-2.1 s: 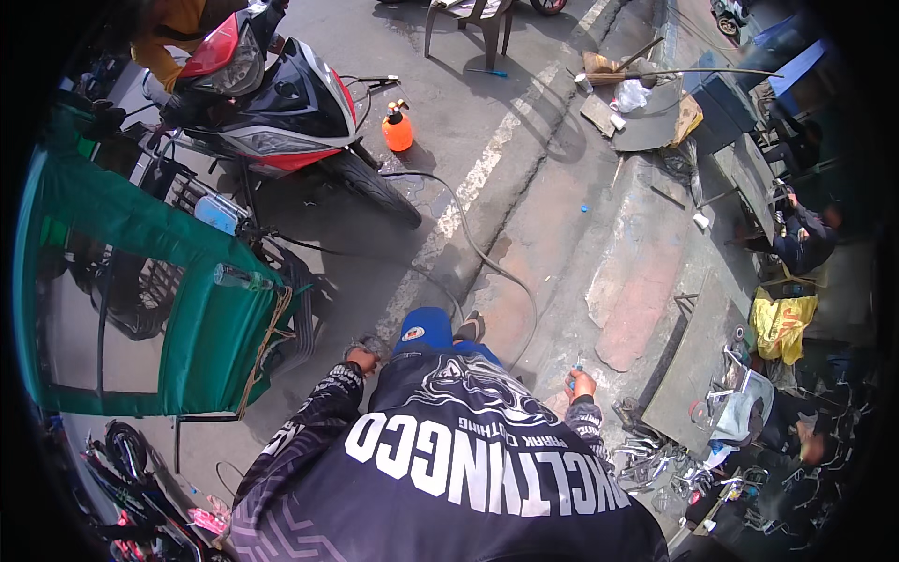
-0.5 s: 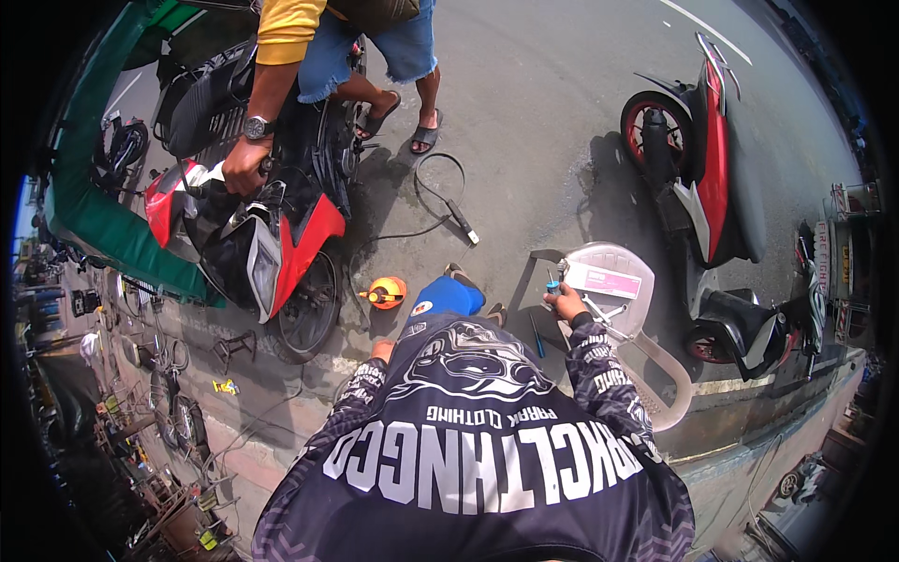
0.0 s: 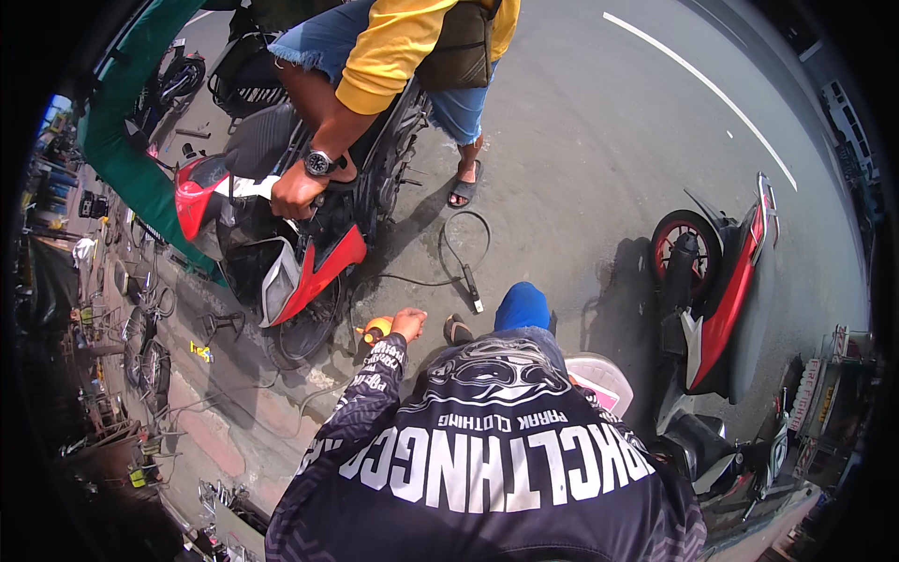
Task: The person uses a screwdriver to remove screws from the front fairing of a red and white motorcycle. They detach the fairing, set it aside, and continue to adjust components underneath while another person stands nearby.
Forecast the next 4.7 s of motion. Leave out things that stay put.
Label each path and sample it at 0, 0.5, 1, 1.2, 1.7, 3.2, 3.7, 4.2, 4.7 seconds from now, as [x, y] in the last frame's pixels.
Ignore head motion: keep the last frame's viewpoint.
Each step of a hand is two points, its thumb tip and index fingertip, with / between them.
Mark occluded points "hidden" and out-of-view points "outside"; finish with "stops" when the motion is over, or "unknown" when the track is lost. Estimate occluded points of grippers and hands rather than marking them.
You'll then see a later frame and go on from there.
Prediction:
stubby blue and black screwdriver: [560, 311] [573, 245] [597, 205] [578, 187] [524, 142] [547, 130] [580, 146] [590, 148] [583, 146]
left hand: [425, 316]/[423, 318] [446, 358]/[442, 363] [512, 328]/[505, 331] [547, 317]/[546, 320] [598, 311]/[591, 314] [563, 226]/[556, 229] [593, 292]/[582, 295] [580, 260]/[580, 259] [606, 269]/[604, 272]
right hand: [556, 380]/[558, 381] [575, 253]/[577, 249] [608, 219]/[605, 216] [611, 206]/[613, 206] [535, 149]/[534, 147] [549, 139]/[542, 141] [585, 153]/[580, 145] stops

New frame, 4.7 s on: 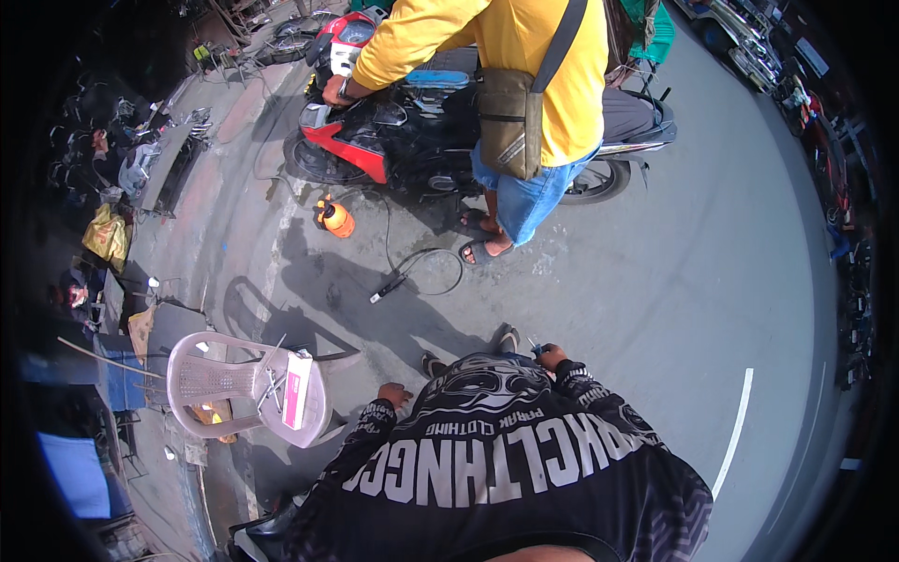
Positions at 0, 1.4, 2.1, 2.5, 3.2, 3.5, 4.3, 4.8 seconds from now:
stubby blue and black screwdriver: [538, 350] [559, 345] [592, 311] [616, 310] [585, 118] [591, 125] [611, 127] [659, 138]
left hand: [408, 398]/[406, 396] outside [771, 400]/[740, 408] [497, 233]/[481, 200] [347, 131]/[318, 126] [315, 120]/[297, 125] stops
right hand: [532, 359]/[538, 353] [554, 352]/[556, 350] [589, 314]/[593, 325] [609, 306]/[609, 315] [577, 117]/[589, 120] [583, 125]/[595, 127] [604, 123]/[613, 132] [649, 132]/[663, 140]

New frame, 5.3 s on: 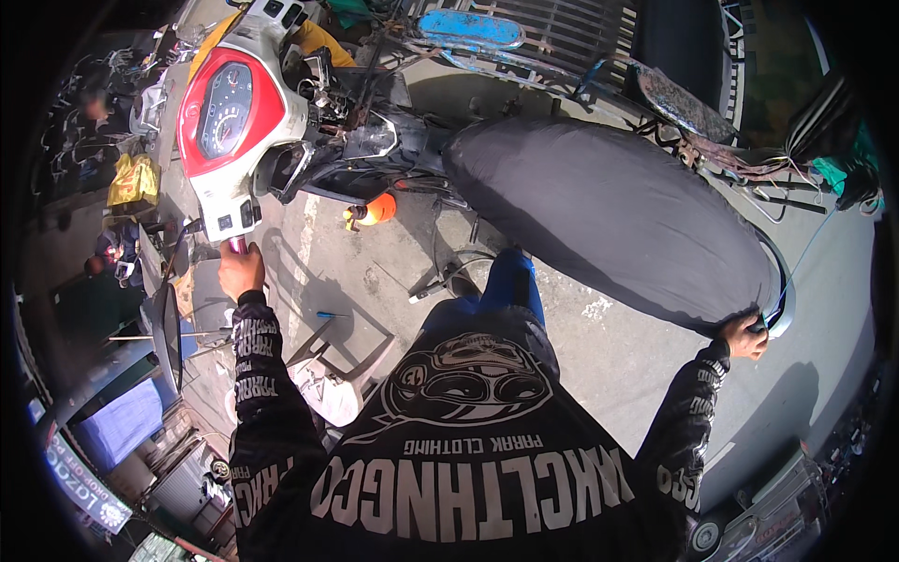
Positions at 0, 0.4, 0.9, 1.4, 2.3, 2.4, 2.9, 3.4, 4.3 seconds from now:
stubby blue and black screwdriver: [759, 325] [758, 326] [760, 331] [764, 330] [765, 322] [764, 323] [763, 324] [763, 322] [444, 277]
red and white motorcycle handlebar with speedometer: [226, 112] [226, 113] [225, 110] [225, 110] [238, 108] [237, 107] [237, 105] [240, 105] [209, 121]
left hand: [251, 245]/[232, 244] [236, 245]/[225, 243] [211, 239]/[201, 235] [219, 233]/[217, 238] [224, 230]/[225, 231] [223, 233]/[226, 232] [225, 232]/[218, 223] [227, 229]/[219, 221] [192, 239]/[191, 238]
right hand: [756, 312]/[762, 326] [756, 311]/[762, 327] [757, 315]/[763, 329] [761, 316]/[768, 330] [763, 309]/[768, 326] [762, 309]/[769, 325] [760, 310]/[767, 325] [762, 307]/[767, 323] [435, 289]/[443, 277]

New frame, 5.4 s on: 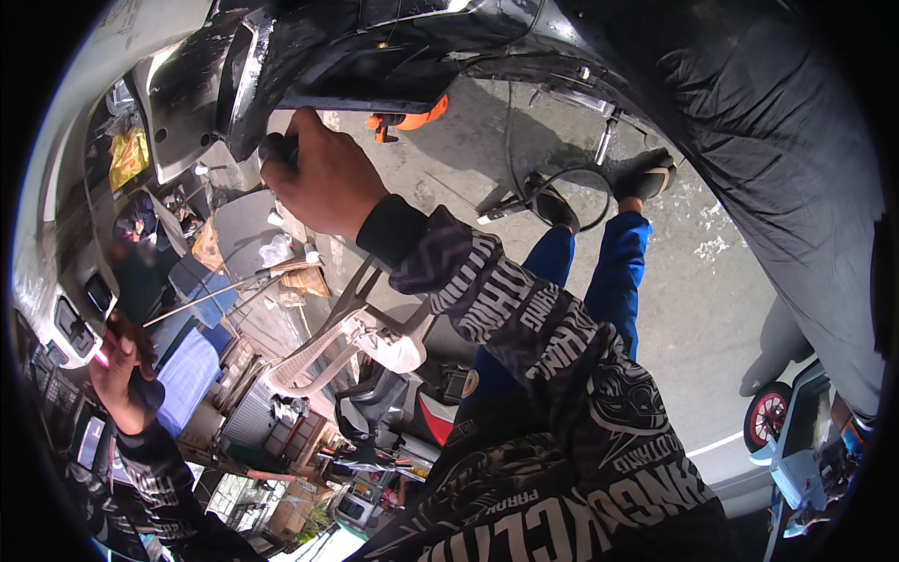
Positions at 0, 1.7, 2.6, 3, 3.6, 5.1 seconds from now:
stubby blue and black screwdriver: [278, 149] hidden hidden [314, 128] [288, 169] [298, 140]
red and white motorcycle handlebar with speedometer: [49, 211] hidden hidden hidden hidden [46, 249]
left hand: [121, 337]/[121, 311] [158, 262]/[164, 243] [165, 246]/[181, 236] [158, 290]/[169, 259] [158, 316]/[164, 308] [154, 329]/[152, 317]
right hand: [275, 168]/[298, 144] [311, 140]/[315, 111] [305, 128]/[303, 109] [307, 139]/[304, 121] [268, 144]/[266, 153] [280, 124]/[282, 128]

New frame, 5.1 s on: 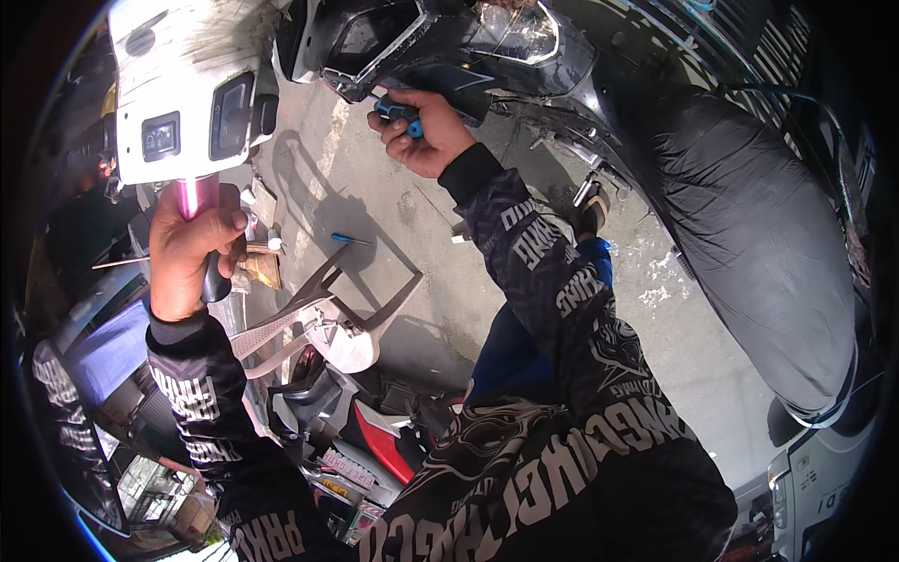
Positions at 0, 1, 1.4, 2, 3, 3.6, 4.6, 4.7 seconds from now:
stubby blue and black screwdriver: [398, 114] [388, 100] hidden hidden [397, 116] [403, 108] [459, 135] [466, 132]
red and white motorcycle handlebar with speedometer: [176, 42] [180, 80] [183, 66] [152, 56] stops
left hand: [232, 215]/[228, 205] [222, 215]/[237, 149] [220, 214]/[235, 144] [287, 143]/[316, 140] [356, 97]/[378, 84] [358, 104]/[372, 89] [318, 81]/[353, 78] [317, 82]/[346, 81]
right hand: [391, 95]/[386, 99] [394, 109]/[390, 95] [379, 107]/[377, 86] [400, 119]/[384, 99] [393, 135]/[401, 107] [405, 127]/[413, 93] [455, 143]/[462, 125] [460, 140]/[466, 121]

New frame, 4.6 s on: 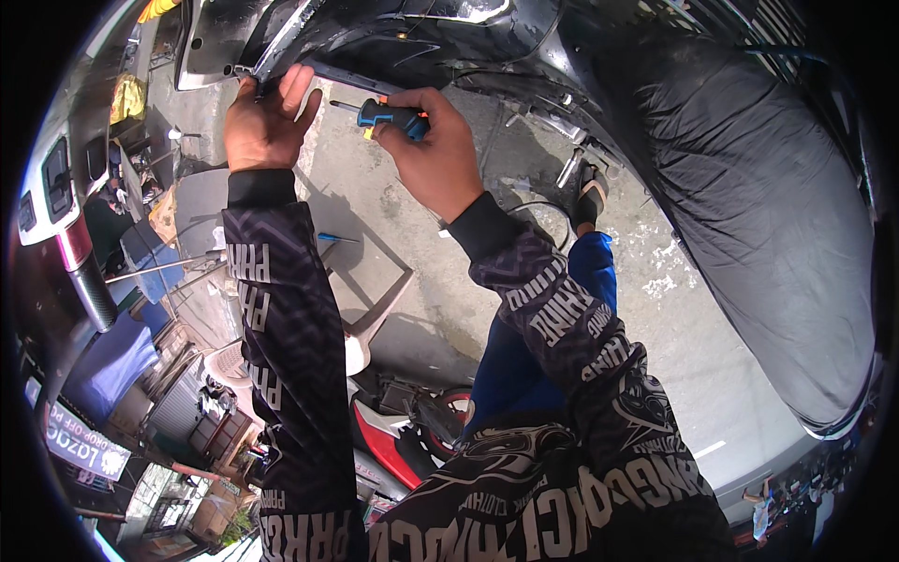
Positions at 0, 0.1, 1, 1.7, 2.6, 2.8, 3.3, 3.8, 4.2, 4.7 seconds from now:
stubby blue and black screwdriver: [389, 118] [397, 114] [425, 158] [737, 144] [226, 39] [218, 31] [215, 39] [212, 39] [203, 43] [192, 49]
left hand: [240, 85]/[278, 74] [239, 86]/[271, 79] [236, 54]/[268, 34] [253, 42]/[261, 41] [201, 49]/[182, 31] [197, 51]/[185, 39] [194, 51]/[189, 44] [197, 45]/[177, 34] [194, 62]/[181, 40] [214, 57]/[189, 40]
right hand: [384, 128]/[393, 106] [390, 124]/[398, 101] [425, 150]/[430, 149] [717, 155]/[750, 139] [219, 52]/[239, 29] [214, 45]/[234, 25] [212, 52]/[227, 33] [204, 53]/[224, 32] [180, 37]/[197, 30] [189, 62]/[201, 49]

